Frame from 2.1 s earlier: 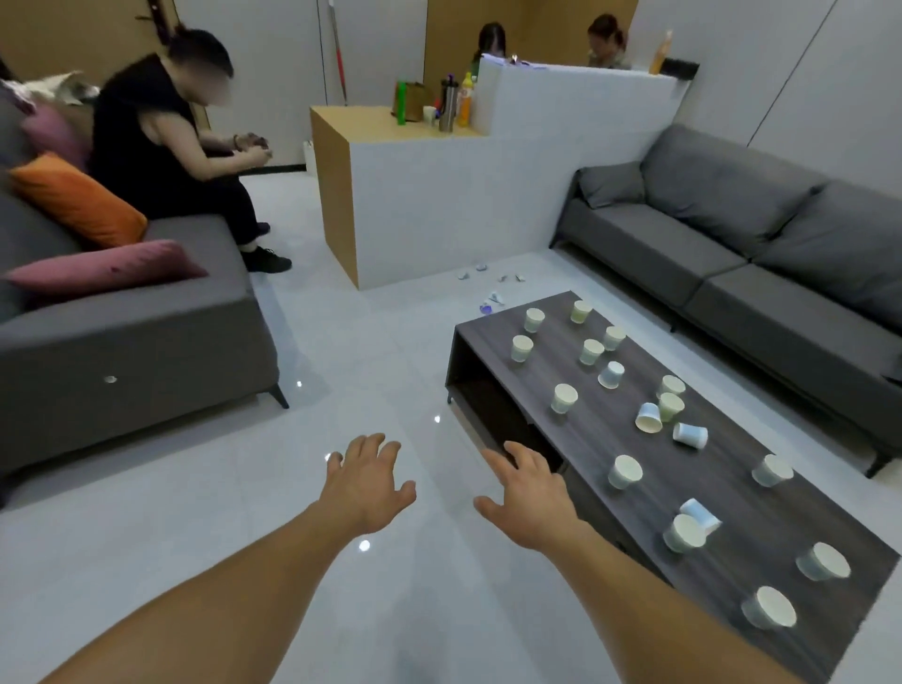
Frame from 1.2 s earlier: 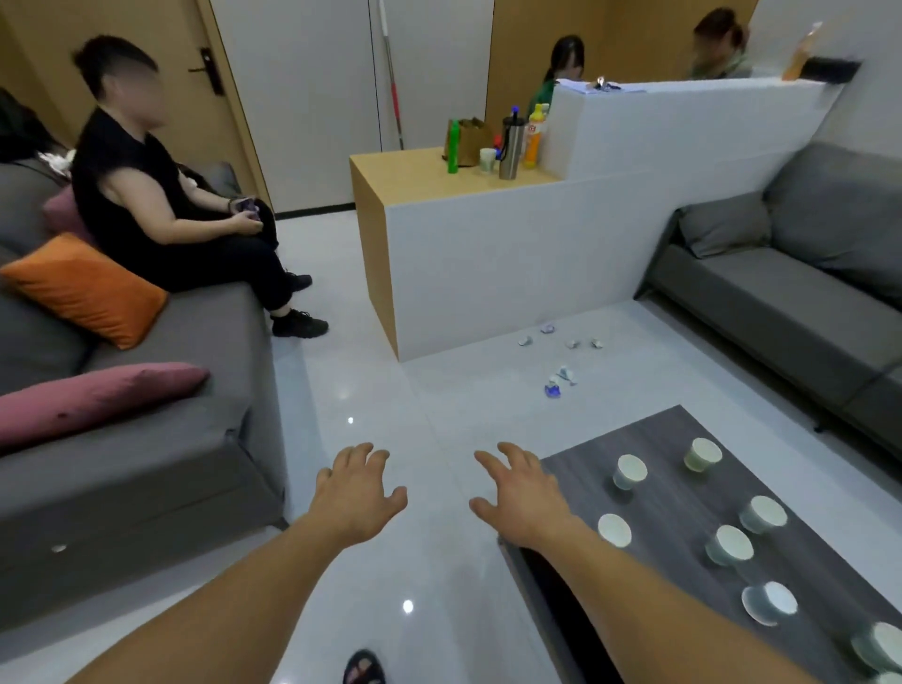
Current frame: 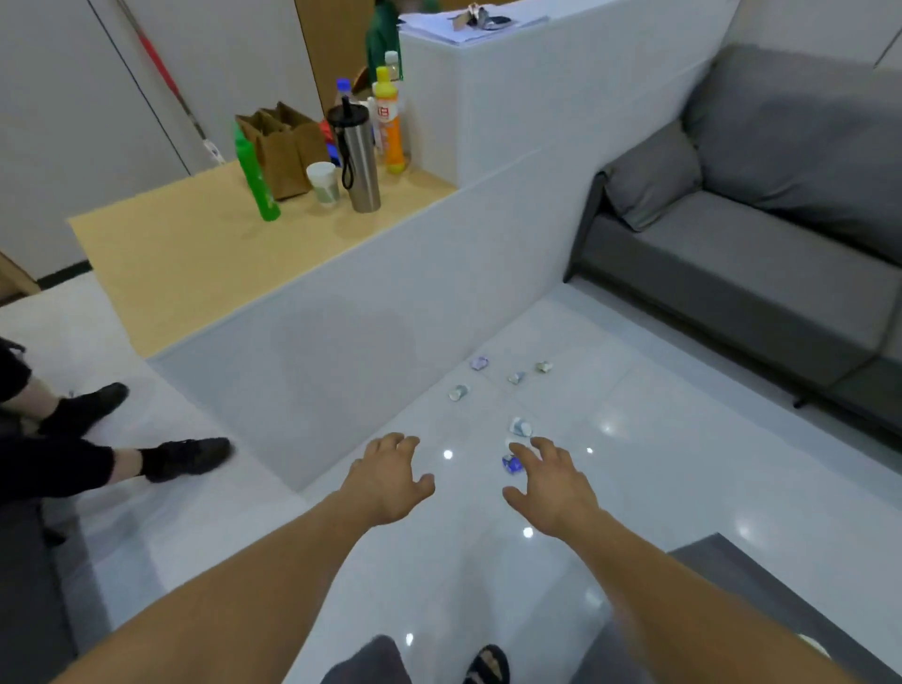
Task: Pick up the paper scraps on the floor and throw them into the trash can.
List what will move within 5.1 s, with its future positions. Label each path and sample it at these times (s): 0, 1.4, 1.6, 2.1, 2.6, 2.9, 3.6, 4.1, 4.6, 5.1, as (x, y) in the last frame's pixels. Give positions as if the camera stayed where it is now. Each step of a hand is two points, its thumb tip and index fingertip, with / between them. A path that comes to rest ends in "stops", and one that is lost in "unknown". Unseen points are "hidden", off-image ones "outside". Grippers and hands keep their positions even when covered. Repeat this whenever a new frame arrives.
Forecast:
blue and silver crumpled wrapper: (512, 463) (510, 464) (501, 456) (470, 463) (453, 434) (427, 382) (342, 462) outside hidden hidden
white crumpled paper scrap: (510, 440) (510, 440) (510, 440) (510, 440) (487, 440) (458, 383) (367, 388) outside outside hidden
left hand: (431, 473)/(412, 435) (496, 464)/(486, 465) (499, 452)/(489, 454) (467, 462)/(468, 457) (447, 435)/(450, 427) (421, 384)/(421, 376) (339, 473)/(319, 461) outside unknown
right hand: (505, 486)/(512, 443) (515, 470)/(513, 458) (503, 463)/(500, 448) (506, 450)/(503, 433) (489, 442)/(482, 439) (460, 386)/(451, 382) (368, 389)/(347, 398) outside outside unknown

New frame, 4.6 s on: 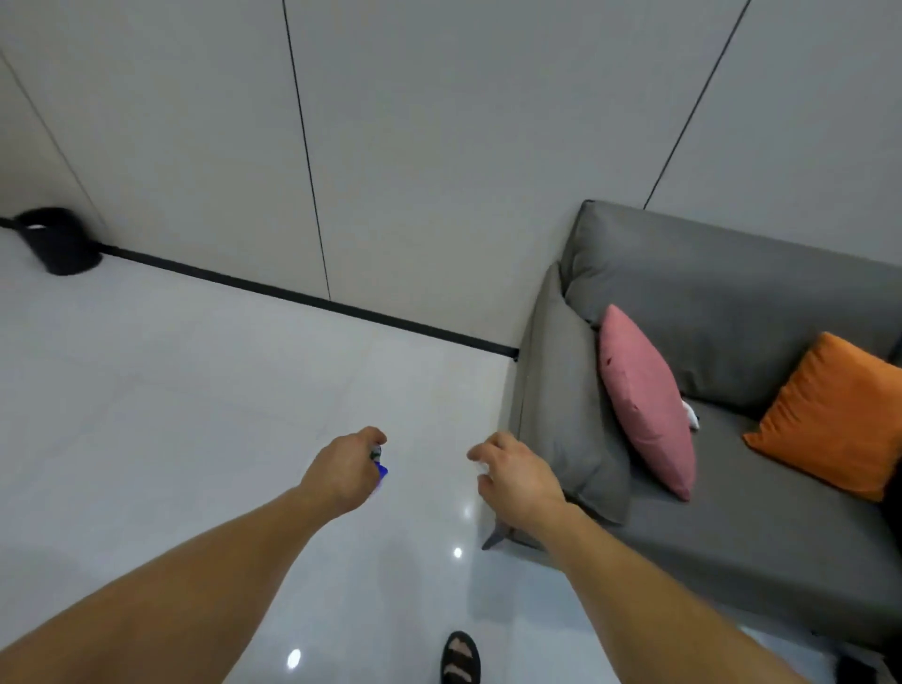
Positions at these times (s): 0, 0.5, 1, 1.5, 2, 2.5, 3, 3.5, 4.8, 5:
blue and silver crumpled wrapper: (379, 464) (217, 403) (60, 310) outside outside outside outside outside (12, 190) (12, 190)
white crumpled paper scrap: (416, 508) (309, 351) (144, 276) (36, 211) outside outside outside outside hidden hidden
left hand: (367, 463)/(379, 437) (200, 398)/(205, 378) (41, 307)/(45, 292) outside outside outside outside outside (23, 204)/(20, 200) outside
right hand: (485, 467)/(469, 447) (314, 351)/(298, 347) (147, 277)/(133, 277) (41, 211)/(24, 211) outside outside outside outside (29, 204)/(34, 201) (8, 178)/(18, 177)

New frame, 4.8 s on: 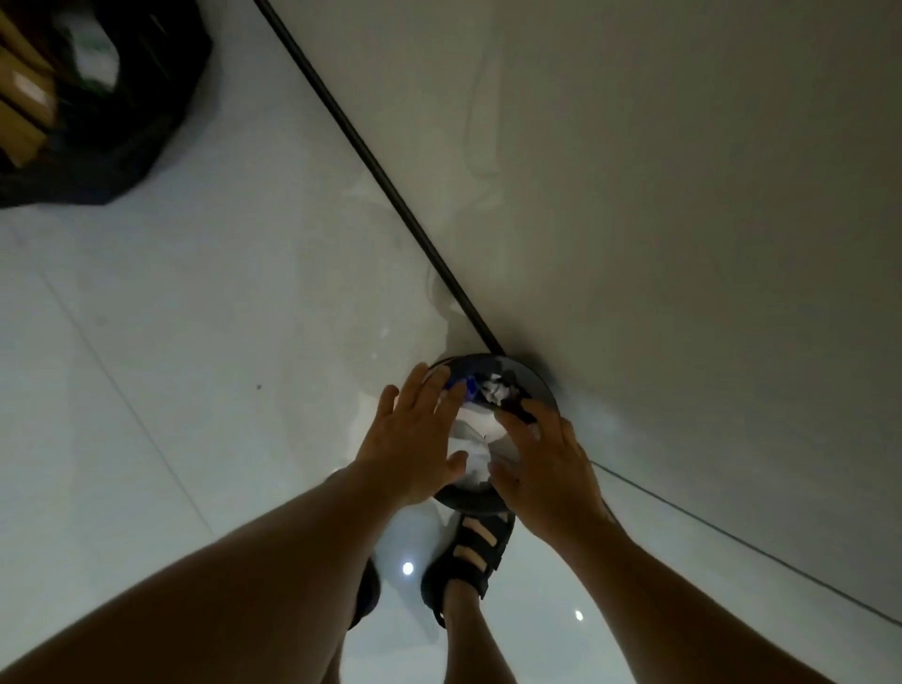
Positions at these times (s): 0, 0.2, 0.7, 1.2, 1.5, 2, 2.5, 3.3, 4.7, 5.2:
left hand: (471, 449)/(459, 377) (473, 473)/(449, 370) unknown
right hand: (489, 460)/(498, 409) (509, 508)/(531, 439) unknown

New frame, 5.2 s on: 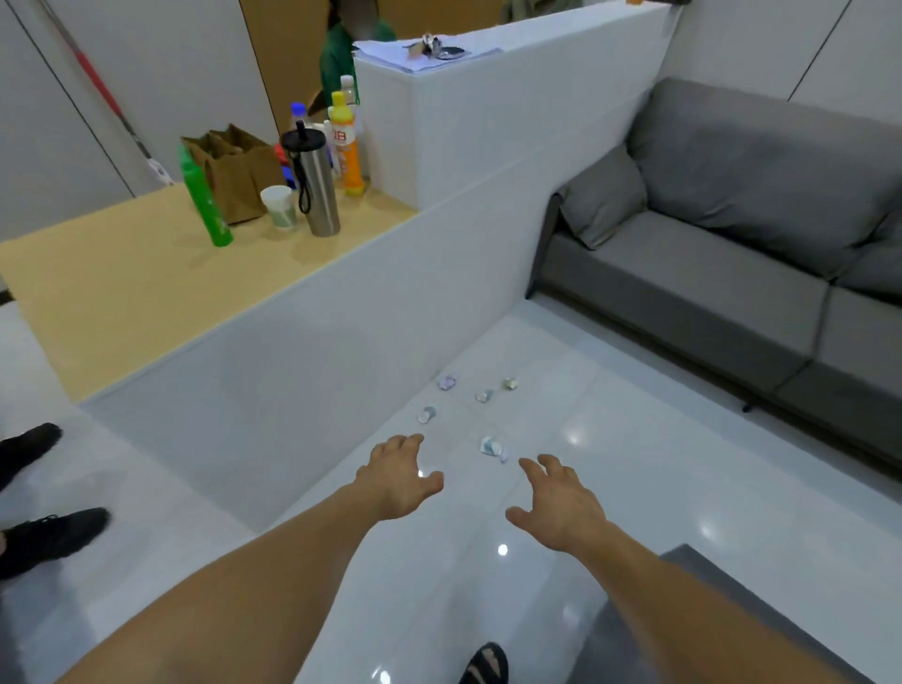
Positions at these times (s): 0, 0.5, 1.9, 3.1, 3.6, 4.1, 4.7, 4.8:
crushed blue and white paper cup: (490, 446) (490, 446) (482, 455) (423, 441) (397, 453) outside hidden hidden
small lilac paper scrap: (503, 457) (503, 457) (503, 457) (455, 428) (411, 406) (330, 659) outside hidden
left hand: (440, 471)/(415, 431) (492, 351)/(471, 336) (483, 444)/(470, 449) (427, 435)/(423, 438) (404, 443)/(401, 451) outside unknown
right hand: (507, 505)/(524, 456) (530, 372)/(542, 346) (484, 459)/(479, 447) (453, 428)/(451, 429) (410, 404)/(405, 411) (324, 673)/(320, 683) outside unknown

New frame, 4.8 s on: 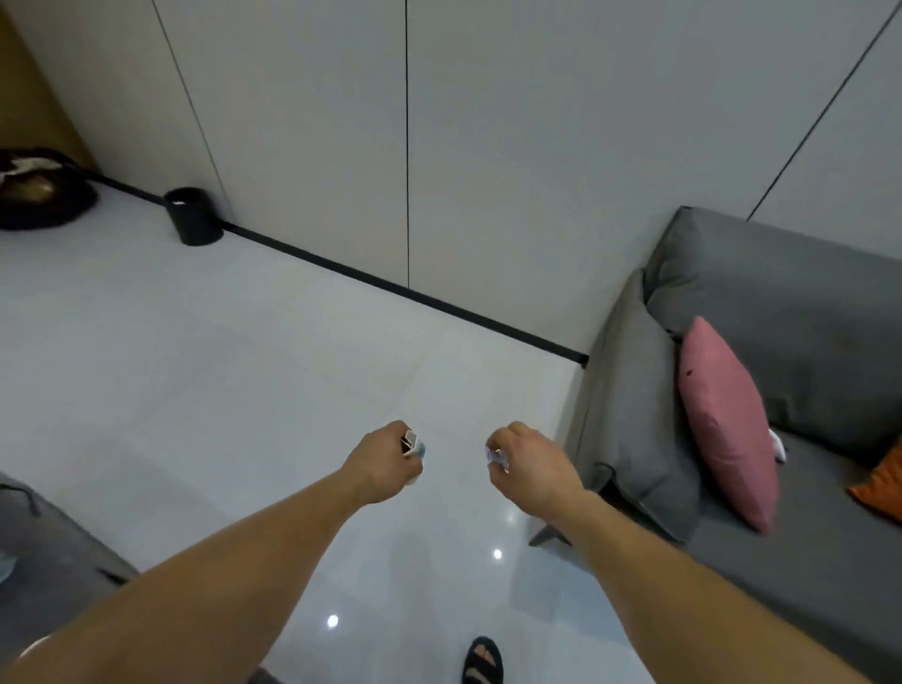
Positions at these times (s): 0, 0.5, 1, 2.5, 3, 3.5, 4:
crushed blue and white paper cup: (411, 444) (283, 345) (202, 242) (91, 99) (100, 103) (140, 141) (182, 191)
small lilac paper scrap: (496, 457) (347, 322) (247, 223) (122, 86) (122, 90) (150, 132) hidden
left hand: (416, 455)/(414, 454) (287, 350)/(284, 351) (207, 246)/(203, 247) (96, 98)/(93, 101) (103, 104)/(98, 104) (143, 139)/(140, 142) (183, 191)/(182, 190)
right hand: (494, 454)/(488, 452) (351, 331)/(349, 335) (255, 238)/(254, 241) (129, 101)/(130, 104) (130, 104)/(132, 107) (153, 143)/(157, 146) (187, 193)/(190, 193)

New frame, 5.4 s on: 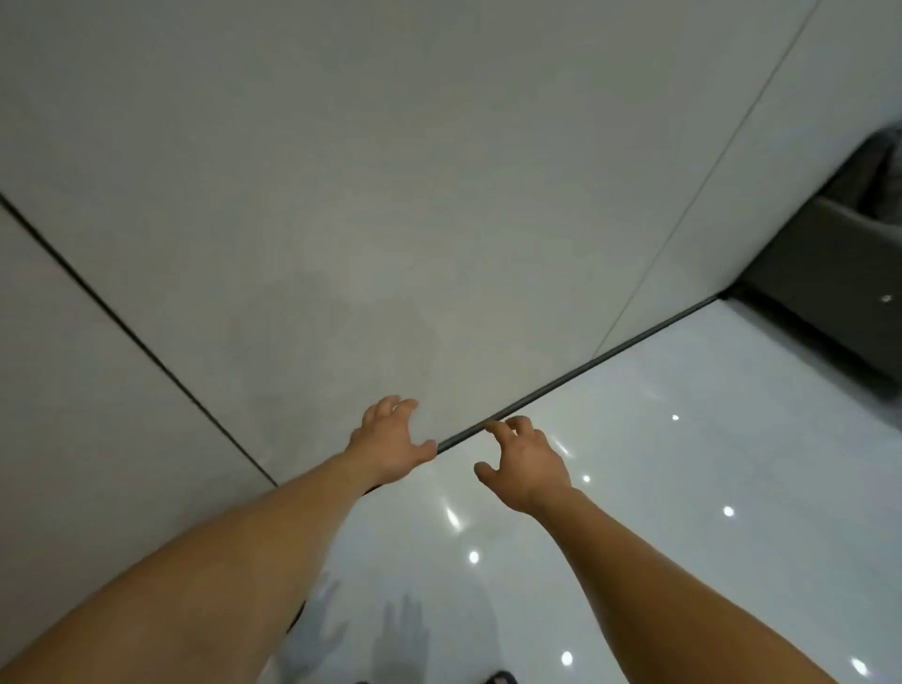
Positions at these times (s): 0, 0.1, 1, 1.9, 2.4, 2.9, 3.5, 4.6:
left hand: (436, 441)/(411, 396) (502, 427)/(478, 380) (878, 321)/(869, 291) outside outside outside outside outside
right hand: (476, 460)/(488, 419) (543, 450)/(556, 413) outside outside outside outside outside outside

